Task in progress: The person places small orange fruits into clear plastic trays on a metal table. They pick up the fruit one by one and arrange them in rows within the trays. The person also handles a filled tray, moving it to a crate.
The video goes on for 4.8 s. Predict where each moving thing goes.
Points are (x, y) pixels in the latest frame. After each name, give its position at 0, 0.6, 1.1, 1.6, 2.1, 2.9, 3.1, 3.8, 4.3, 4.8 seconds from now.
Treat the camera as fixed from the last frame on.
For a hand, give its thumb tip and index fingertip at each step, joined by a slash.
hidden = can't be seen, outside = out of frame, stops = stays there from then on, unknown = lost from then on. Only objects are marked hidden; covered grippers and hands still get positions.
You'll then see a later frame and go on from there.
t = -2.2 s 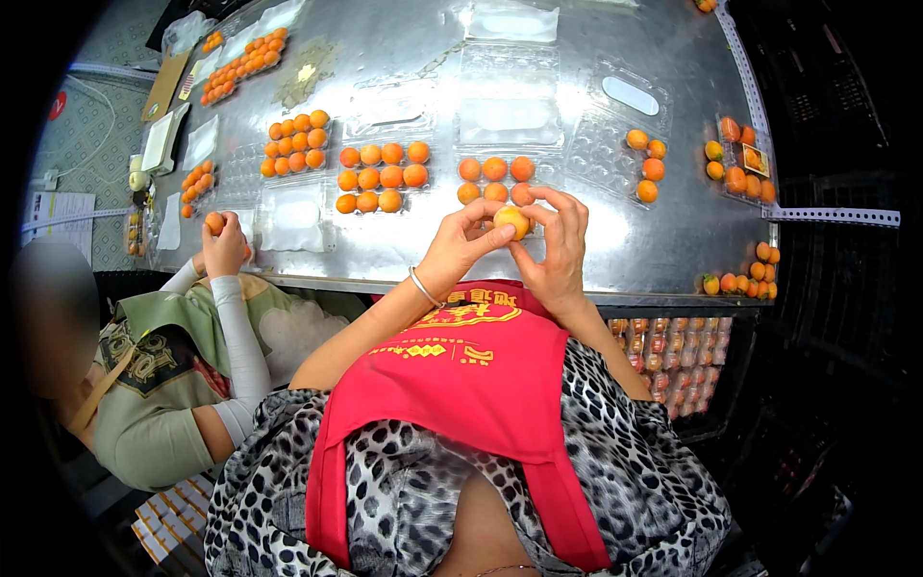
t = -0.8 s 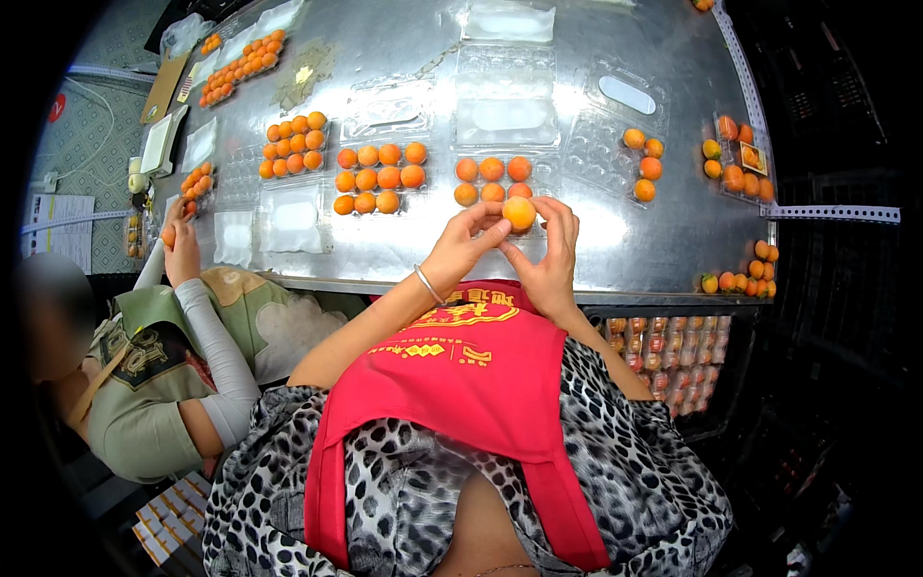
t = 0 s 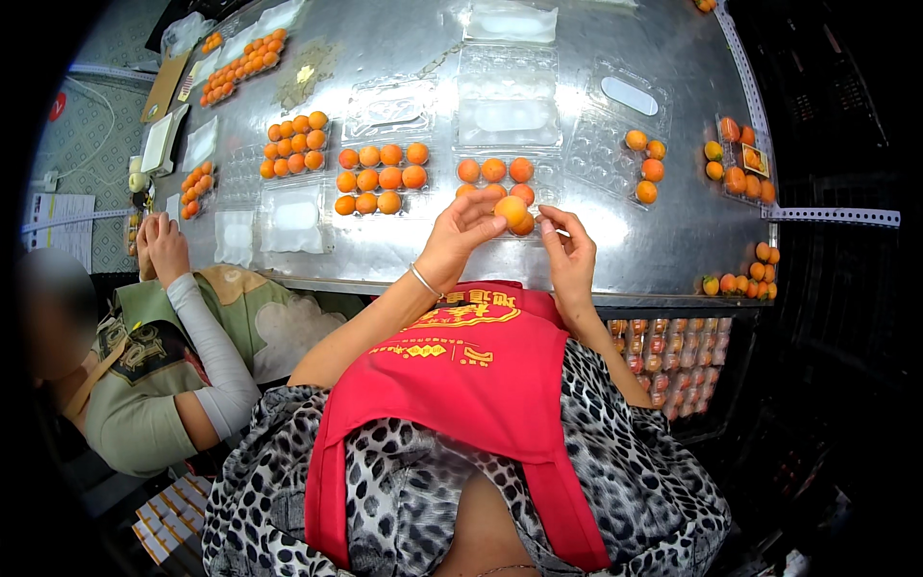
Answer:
small yellow-orange persimmon: (511, 212) (523, 224) (635, 160) stops
small orange persimmon: (524, 225) (524, 225) (524, 225) (524, 225) (520, 222) (521, 233) (519, 230) (520, 223) (525, 233) (513, 210)
left hand: (499, 219)/(499, 195) (513, 243)/(516, 192) (503, 242)/(502, 195) (486, 227)/(484, 192) (485, 221)/(485, 195) (501, 218)/(517, 234) (499, 219)/(520, 230) (505, 230)/(514, 213) (513, 237)/(518, 220) (485, 207)/(515, 208)
right hand: (543, 224)/(539, 209) (529, 227)/(525, 217) (631, 168)/(639, 150) (564, 197)/(572, 174) (521, 232)/(521, 207) (519, 234)/(512, 213) (538, 218)/(515, 208) (545, 212)/(537, 194) (532, 214)/(517, 214) (572, 202)/(559, 198)

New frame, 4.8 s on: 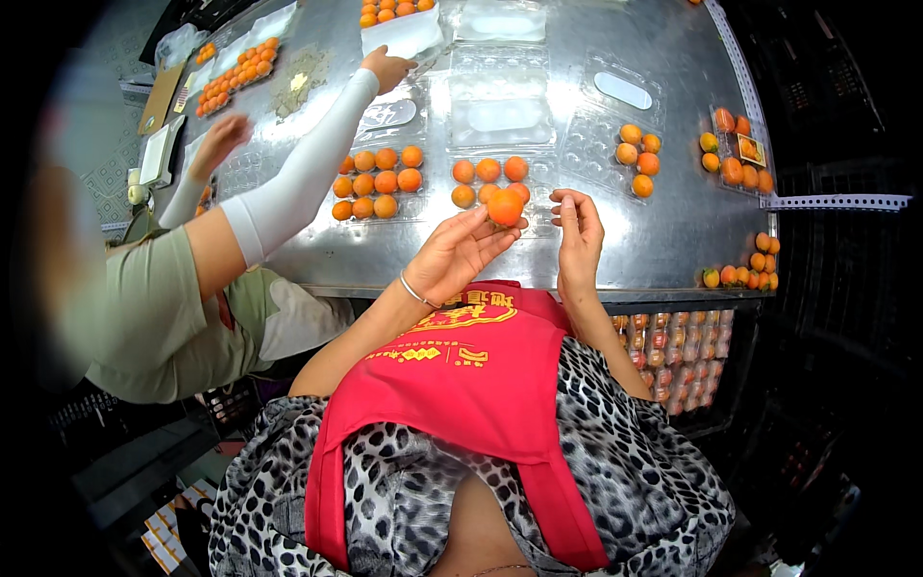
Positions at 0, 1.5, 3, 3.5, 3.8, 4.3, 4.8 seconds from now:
small orange persimmon: (505, 208) (514, 218) (717, 227) stops
small orange persimmon: (490, 221) (490, 221) (500, 218) (509, 227) (508, 227) (505, 217) (552, 214)
left hand: (479, 206)/(509, 207) (511, 240)/(511, 197) (468, 208)/(489, 215) (493, 230)/(511, 214) (496, 237)/(510, 211) (499, 240)/(497, 195) (495, 236)/(480, 181)
right hand: (567, 199)/(554, 195) (533, 211)/(508, 215) (500, 241)/(510, 206) (532, 222)/(526, 196) (529, 218)/(526, 198) (530, 221)/(524, 210) (541, 226)/(563, 202)

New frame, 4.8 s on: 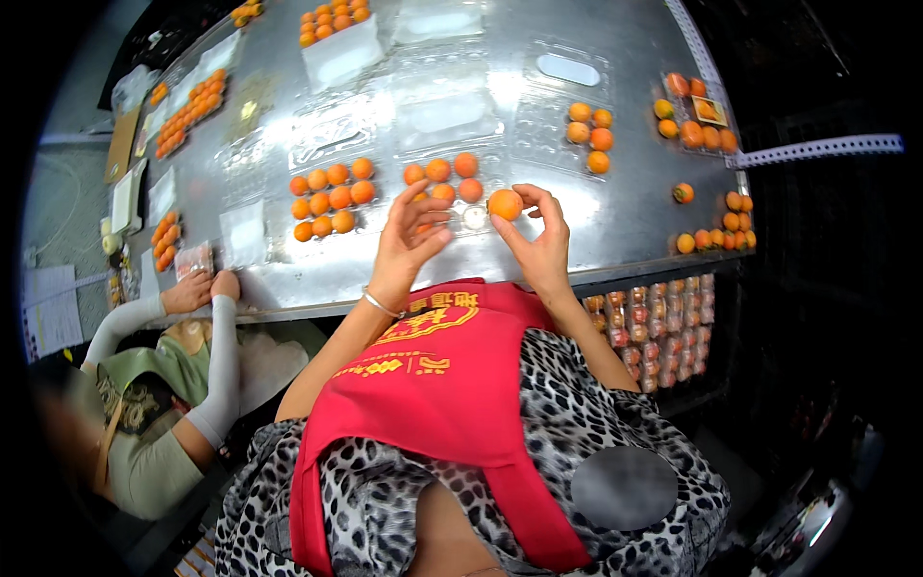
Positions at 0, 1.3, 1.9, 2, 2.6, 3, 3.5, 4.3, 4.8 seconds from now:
small orange persimmon: (505, 205) (598, 204) (578, 187) (580, 182) (550, 149) stops
small red-orange persimmon: (470, 189) (470, 189) (470, 189) (470, 189) (470, 189) (470, 189) (469, 190) (449, 220) (443, 215)
left hand: (450, 236)/(429, 183) (440, 230)/(434, 196) (438, 232)/(434, 197) (439, 231)/(434, 198) (439, 231)/(438, 205) (438, 228)/(440, 206) (434, 225)/(437, 209) (435, 205)/(462, 222) (456, 236)/(439, 180)
right hand: (496, 219)/(515, 191) (575, 211)/(599, 185) (565, 199)/(589, 175) (569, 194)/(591, 173) (551, 161)/(553, 140) (544, 157)/(550, 136) (475, 205)/(467, 181) (462, 232)/(458, 200) (484, 202)/(458, 220)

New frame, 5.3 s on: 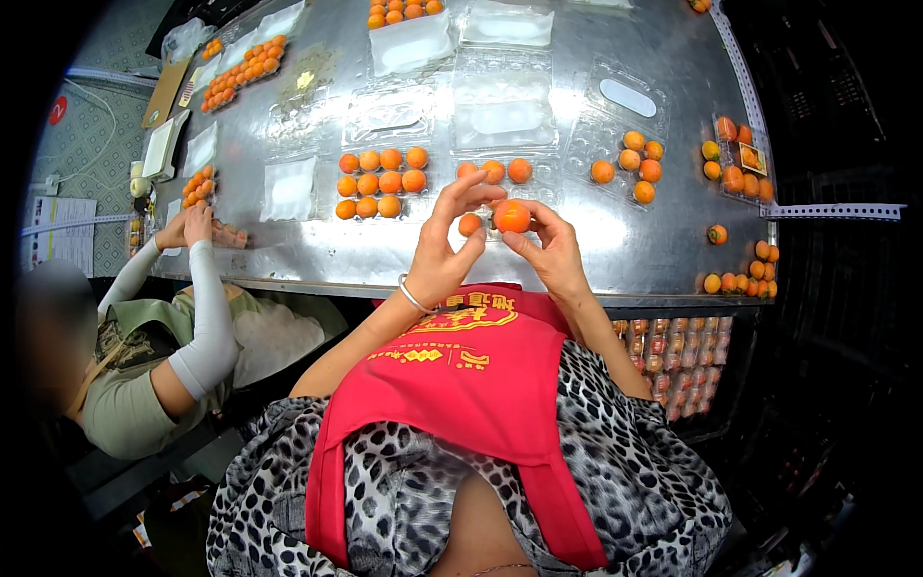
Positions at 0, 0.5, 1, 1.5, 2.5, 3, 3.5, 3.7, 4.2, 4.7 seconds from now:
small red-orange persimmon: (512, 216) (612, 220) (707, 275) stops
small orange persimmon: (519, 170) (519, 170) (519, 170) (521, 170) (511, 212) (507, 212) (509, 215) (511, 216) (516, 212) (506, 219)
left hand: (487, 232)/(486, 174) (455, 207)/(454, 177) (459, 209)/(461, 185) (462, 214)/(466, 191) (478, 193)/(505, 212) (503, 234)/(498, 191) (505, 237)/(498, 183) (500, 235)/(500, 180) (483, 211)/(490, 185) (505, 230)/(501, 200)
right hand: (500, 237)/(504, 208) (606, 225)/(605, 215) (617, 200)/(620, 192) (521, 180)/(529, 162) (508, 234)/(515, 197) (531, 222)/(517, 212) (526, 217)/(498, 222) (511, 227)/(502, 214) (504, 230)/(528, 202) (498, 235)/(519, 207)

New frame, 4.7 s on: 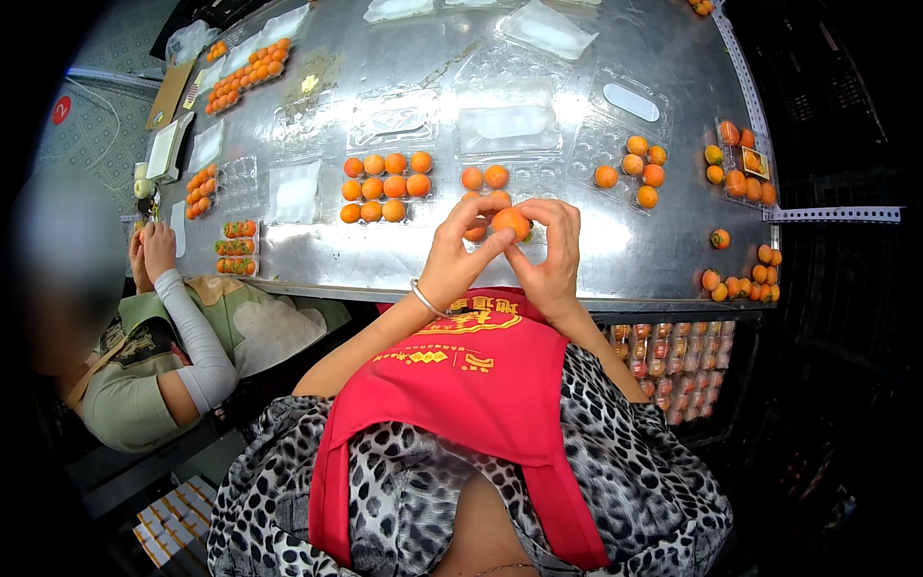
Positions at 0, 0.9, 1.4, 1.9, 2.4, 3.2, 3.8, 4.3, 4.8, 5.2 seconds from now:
small orange persimmon: (511, 225) (505, 210) (499, 221) (505, 227) (508, 227) (561, 216) (551, 217) (503, 244) (420, 214) (426, 215)
left hand: (510, 236)/(505, 205) (496, 222)/(495, 194) (475, 205)/(500, 198) (495, 222)/(505, 207) (507, 238)/(510, 200) (494, 228)/(497, 201) (499, 232)/(501, 204) (503, 261)/(509, 225) (424, 224)/(420, 204) (393, 247)/(385, 241)
right hand: (502, 240)/(524, 212) (510, 242)/(528, 210) (512, 239)/(524, 201) (506, 249)/(512, 211) (511, 247)/(520, 211) (546, 225)/(572, 210) (537, 230)/(558, 205) (505, 258)/(521, 202) (510, 251)/(522, 203) (486, 209)/(491, 170)

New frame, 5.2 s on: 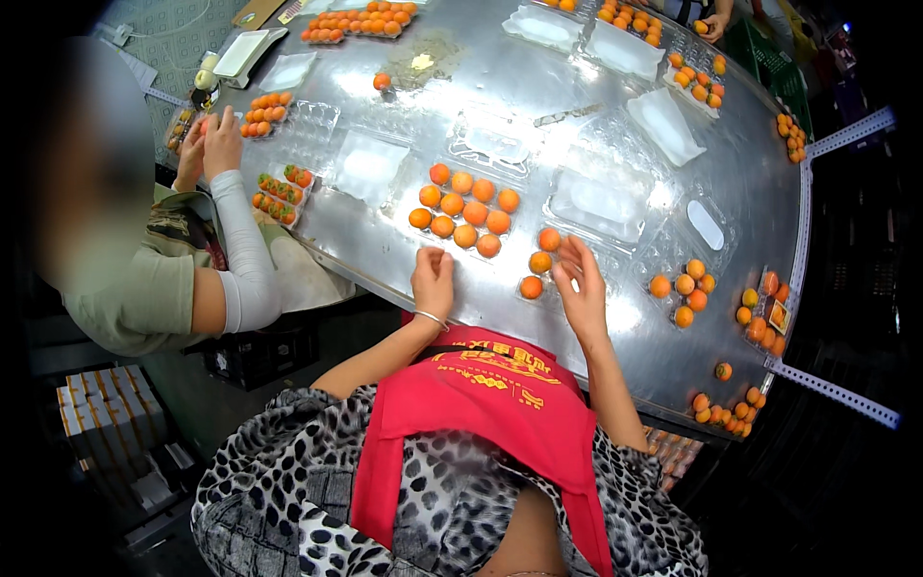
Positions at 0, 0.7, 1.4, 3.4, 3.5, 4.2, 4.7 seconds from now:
small orange persimmon: (489, 245) (525, 200) (473, 52) hidden hidden hidden hidden
clear labelled clamshell tray filled with fruit: (475, 185) (509, 150) (455, 42) (463, 31) stops
empty clear clamshell tray with white pad: (645, 143) (645, 143) (645, 143) (645, 143) (645, 143) (620, 140) (521, 149)
partly filled clear clamshell tray with white pad: (590, 238) (590, 238) (590, 238) (586, 239) (582, 240) (570, 272) (579, 248)
left hand: (447, 260)/(441, 251) (486, 192)/(480, 195) (463, 61)/(447, 59) (513, 284)/(515, 270) (505, 285)/(510, 271) (545, 147)/(555, 142) (457, 200)/(460, 197)
right hand: (554, 269)/(571, 237) (552, 128)/(555, 125) (497, 63)/(481, 42) (568, 396)/(572, 391) (576, 382)/(583, 376) (560, 346)/(575, 347) (582, 317)/(593, 317)

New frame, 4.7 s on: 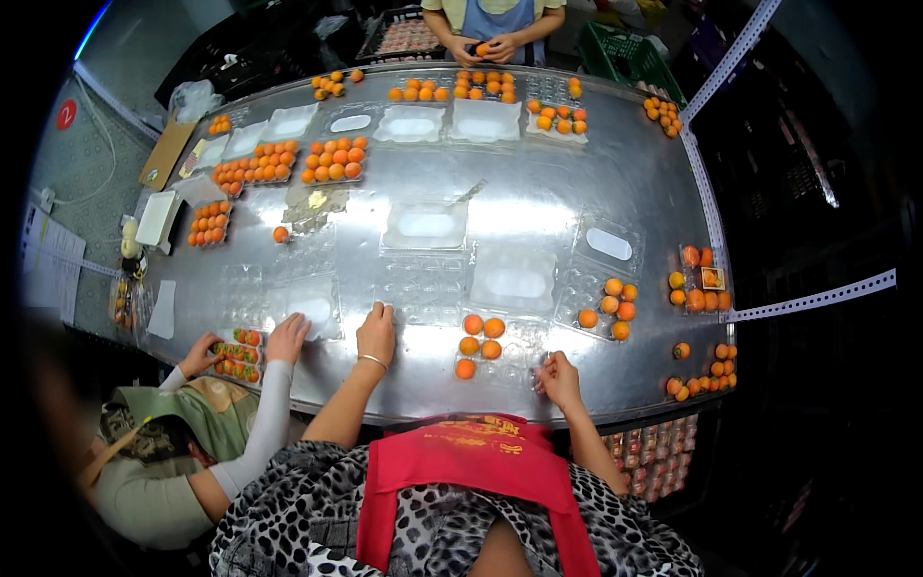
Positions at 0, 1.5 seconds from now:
empty clear clamshell tray with white pad: (424, 255) (405, 331)
left hand: (387, 320)/(389, 317) (449, 365)/(456, 357)
right hand: (536, 372)/(546, 367) (495, 355)/(501, 337)

